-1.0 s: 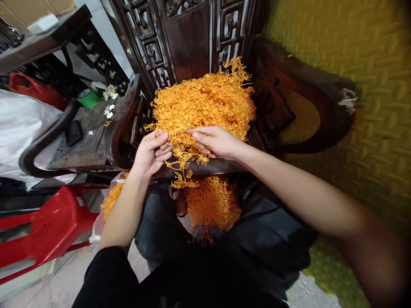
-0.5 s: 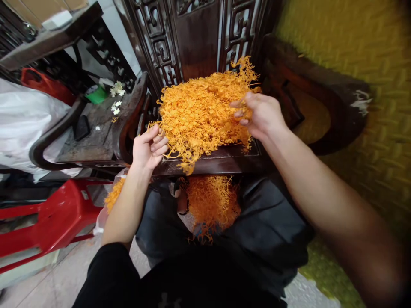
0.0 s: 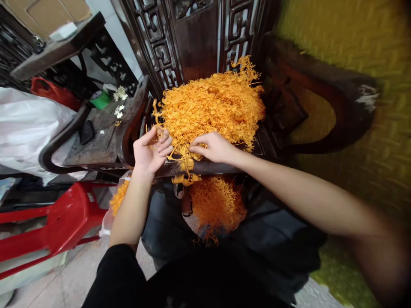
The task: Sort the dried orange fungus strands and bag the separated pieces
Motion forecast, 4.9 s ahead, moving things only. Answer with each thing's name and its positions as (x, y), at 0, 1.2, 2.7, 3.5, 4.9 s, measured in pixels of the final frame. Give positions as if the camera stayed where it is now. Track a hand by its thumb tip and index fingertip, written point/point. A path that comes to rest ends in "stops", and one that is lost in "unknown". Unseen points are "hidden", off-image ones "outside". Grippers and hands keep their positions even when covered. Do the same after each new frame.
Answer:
orange branching sprig: (179, 160) (176, 172) (164, 148) (183, 143) (200, 149)
left hand: (157, 122)/(159, 136) (190, 144)/(189, 150) (185, 128)/(183, 130) (184, 122)/(178, 130) (190, 125)/(182, 132)
right hand: (191, 149)/(189, 151) (227, 99)/(235, 109) (219, 126)/(228, 149) (198, 149)/(201, 153) (206, 116)/(210, 123)

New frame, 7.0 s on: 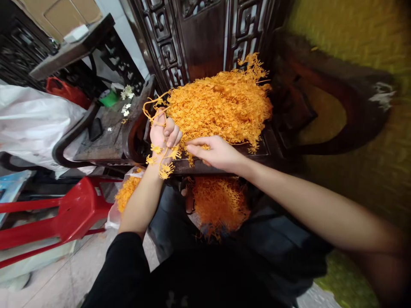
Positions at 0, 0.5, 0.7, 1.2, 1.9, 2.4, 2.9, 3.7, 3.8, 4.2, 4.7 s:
orange branching sprig: (161, 144) (168, 145) (169, 133) (186, 138) (189, 153) (153, 138) (195, 149) (219, 126) (224, 129) (216, 138) (217, 155)
left hand: (163, 111)/(166, 115) (166, 109)/(171, 110) (166, 109)/(183, 115) (181, 141)/(193, 126) (201, 139)/(198, 145) (182, 135)/(176, 132) (199, 134)/(195, 133) (203, 148)/(193, 139) (203, 145)/(197, 137) (197, 138)/(194, 137) (216, 147)/(201, 160)
right hand: (184, 148)/(186, 153) (180, 147)/(185, 151) (190, 140)/(195, 143) (206, 124)/(201, 120) (198, 140)/(197, 142) (228, 107)/(228, 112) (196, 137)/(199, 137) (222, 103)/(223, 112) (224, 101)/(225, 112) (215, 116)/(222, 121) (230, 98)/(236, 108)

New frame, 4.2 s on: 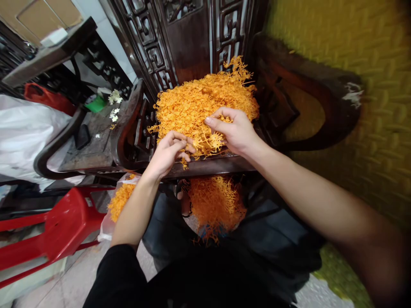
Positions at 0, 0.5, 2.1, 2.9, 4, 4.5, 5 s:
orange branching sprig: (207, 141) (209, 159) hidden hidden hidden hidden hidden
handful of small orange pieces: hidden (218, 126) (196, 155) (219, 135) (95, 192) hidden hidden
left hand: (188, 142)/(185, 140) (207, 150)/(193, 164) (162, 100)/(166, 123) (196, 150)/(192, 163) (100, 178)/(112, 184) (136, 192)/(128, 187) (140, 198)/(132, 190)
right hand: (204, 119)/(212, 124) (217, 101)/(224, 110) (179, 146)/(187, 149) (212, 119)/(217, 129) unknown

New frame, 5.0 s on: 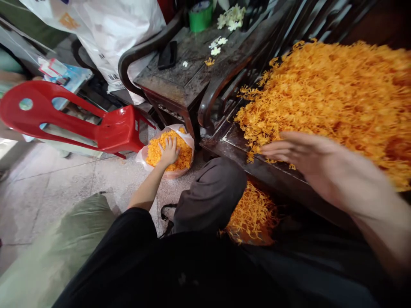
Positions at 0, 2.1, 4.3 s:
translucent plastic bag of orange pieces: (168, 151) (168, 163) (169, 162)
left hand: (178, 149)/(175, 138) (180, 158)/(178, 146) (164, 161)/(157, 148)

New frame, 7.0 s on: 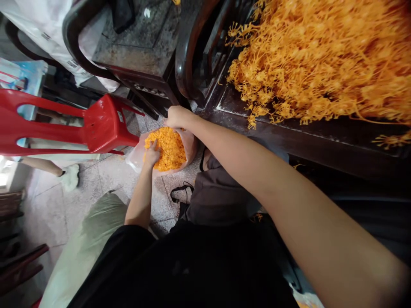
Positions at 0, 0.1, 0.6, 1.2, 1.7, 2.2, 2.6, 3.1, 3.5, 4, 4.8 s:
orange sprig with tufted tips: hidden hidden hidden hidden hidden hidden hidden (403, 41) outside outside outside
translucent plastic bag of orange pieces: (164, 149) (164, 150) (155, 144) stops
left hand: (160, 147)/(156, 140) (157, 148)/(154, 142) (286, 93)/(267, 91) (346, 83)/(377, 54) (330, 88)/(335, 86) (333, 85)/(347, 81) outside outside (368, 81)/outside outside/(369, 84) outside/(387, 89)
right hand: (167, 128)/(168, 124) (169, 129)/(168, 123) (368, 97)/(386, 65) unknown

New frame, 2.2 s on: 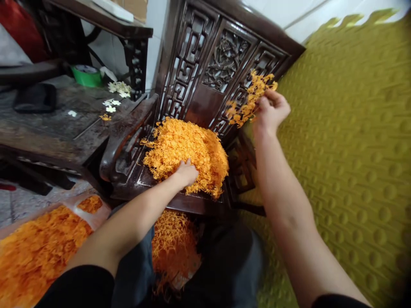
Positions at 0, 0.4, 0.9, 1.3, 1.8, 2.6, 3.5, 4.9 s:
orange sprig with tufted tips: (250, 98) (218, 185) (200, 176) (218, 189) (210, 192) (212, 198) (207, 192) (212, 192)
left hand: (194, 177)/(197, 175) (190, 138)/(195, 143) (180, 151)/(180, 145) (199, 185)/(198, 156) (212, 178)/(200, 185) (217, 181)/(203, 189) (208, 176)/(196, 184) unknown
right hand: (225, 113)/(225, 114) (228, 163)/(230, 160) (214, 189)/(210, 181) (222, 179)/(212, 176) (226, 172)/(213, 166) (237, 156)/(226, 174) (215, 177)/(218, 175) (234, 156)/(221, 172)

